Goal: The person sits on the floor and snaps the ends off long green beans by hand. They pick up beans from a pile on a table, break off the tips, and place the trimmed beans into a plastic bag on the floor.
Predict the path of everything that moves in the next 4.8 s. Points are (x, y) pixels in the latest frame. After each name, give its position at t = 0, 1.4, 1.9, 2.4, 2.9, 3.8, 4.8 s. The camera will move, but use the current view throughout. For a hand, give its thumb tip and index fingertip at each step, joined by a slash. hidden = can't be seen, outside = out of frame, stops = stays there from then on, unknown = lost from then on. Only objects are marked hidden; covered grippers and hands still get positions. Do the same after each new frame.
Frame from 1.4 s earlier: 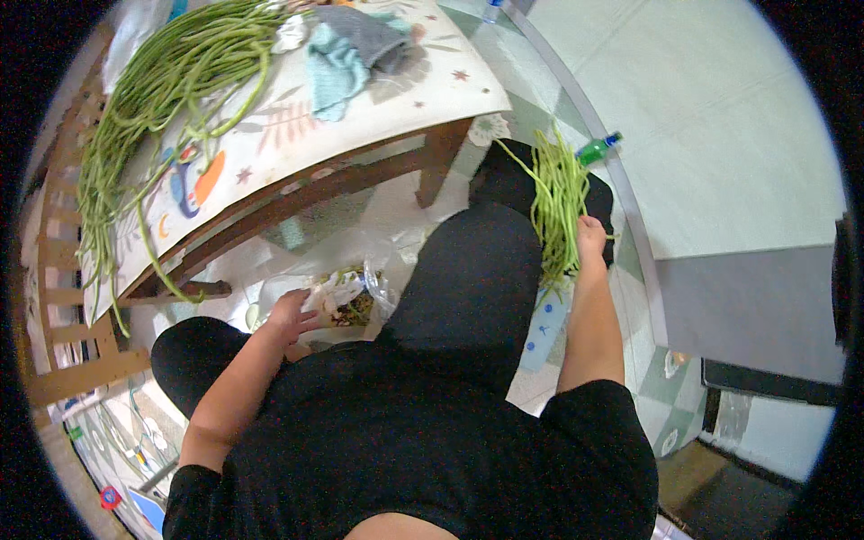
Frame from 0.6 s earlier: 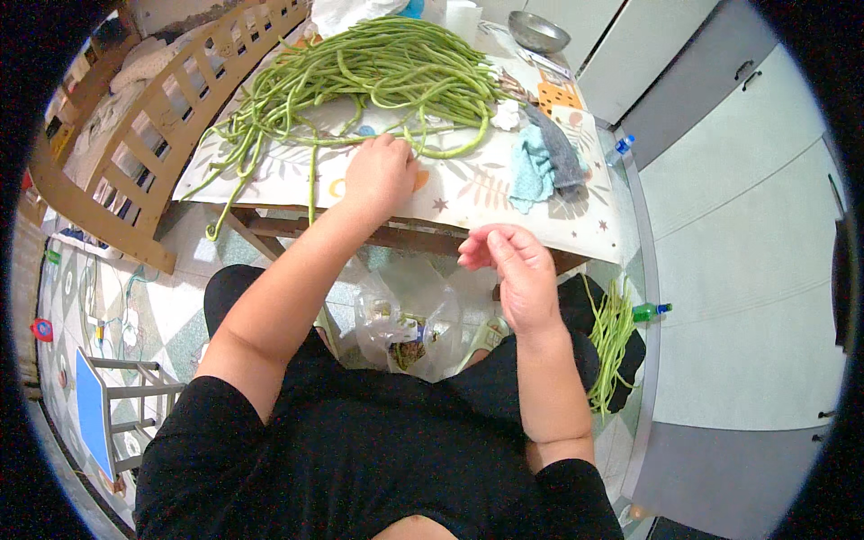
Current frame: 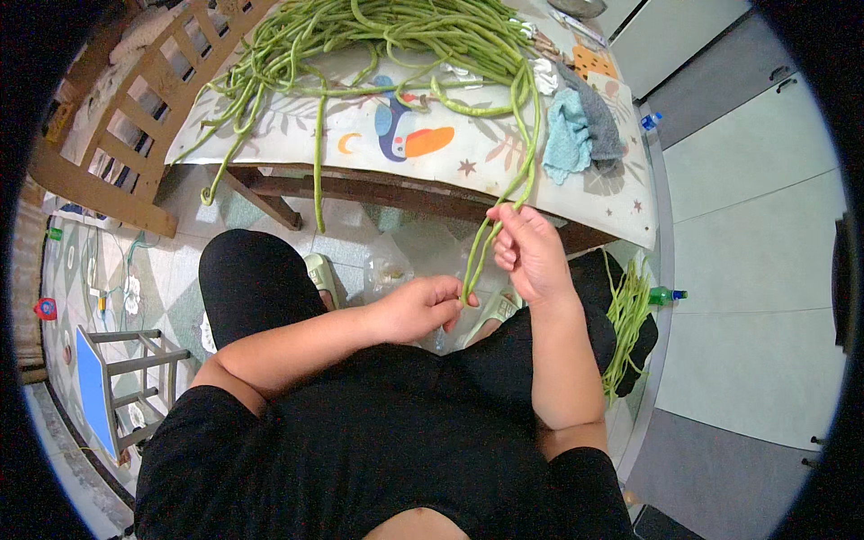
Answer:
pair of long green beans: (520, 182) (514, 202) (508, 204) (513, 202) (459, 207) (500, 258) (723, 333)
left hand: (462, 307)/(474, 305) (458, 285)/(479, 296) (470, 274)/(485, 286) (419, 291)/(425, 292) (447, 171)/(483, 188) (478, 305)/(468, 292) (476, 305)/(489, 293)
right hand: (509, 208)/(494, 216) (509, 205)/(500, 223) (496, 218)/(491, 227) (502, 216)/(495, 222) (452, 284)/(467, 279) (499, 266)/(473, 265) (713, 341)/(711, 329)

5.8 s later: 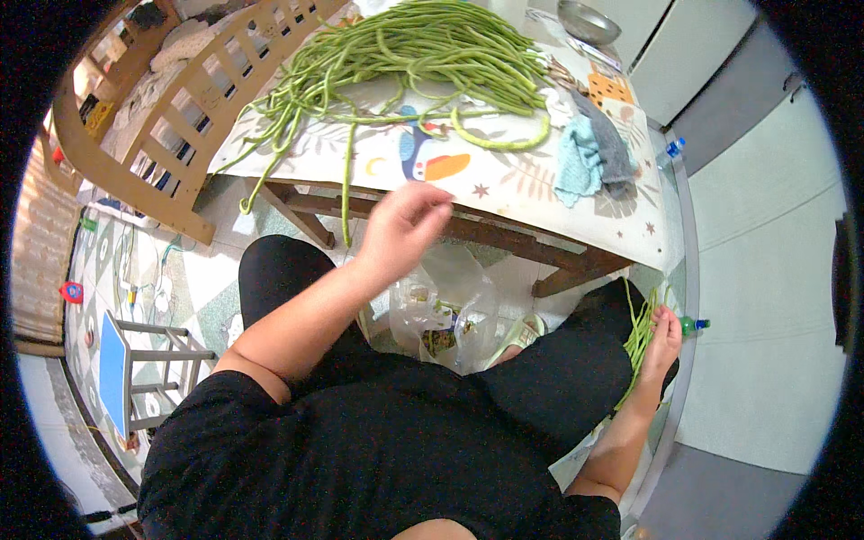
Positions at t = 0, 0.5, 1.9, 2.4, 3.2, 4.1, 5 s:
long slender green bean: (348, 169) (352, 178) (424, 211) (442, 321) (531, 239) (594, 191) (643, 362)
left hand: (444, 212)/(445, 202) (365, 232)/(380, 229) (363, 187)/(403, 192) (398, 210)/(419, 217) (431, 291)/(438, 308) (448, 302)/(443, 296) (451, 306)/(453, 308)
right hand: (666, 314)/(661, 307) (518, 257)/(505, 253) (462, 324)/(452, 320) (473, 331)/(461, 328) (605, 228)/(584, 224) (619, 234)/(596, 218) (637, 375)/(641, 371)

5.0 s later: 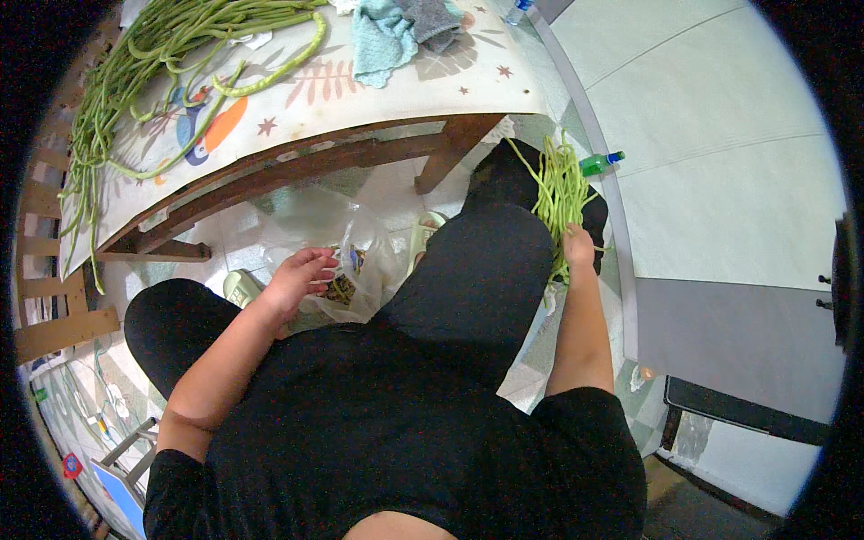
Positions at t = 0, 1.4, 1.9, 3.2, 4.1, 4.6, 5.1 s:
thick pale curved green bean: (277, 74) (376, 108) (317, 124) (379, 143) (466, 135) (634, 184) (568, 206)
left hand: (324, 255)/(331, 254) (282, 209)/(281, 189) (291, 244)/(285, 233) (292, 249)/(287, 229) (322, 272)/(308, 257) (321, 277)/(318, 272) (334, 267)/(333, 249)
right hand: (566, 232)/(569, 226) (330, 160)/(321, 177) (306, 215)/(303, 207) (329, 195)/(308, 181) (388, 178)/(365, 164) (616, 189)/(610, 183) (570, 222)/(578, 212)

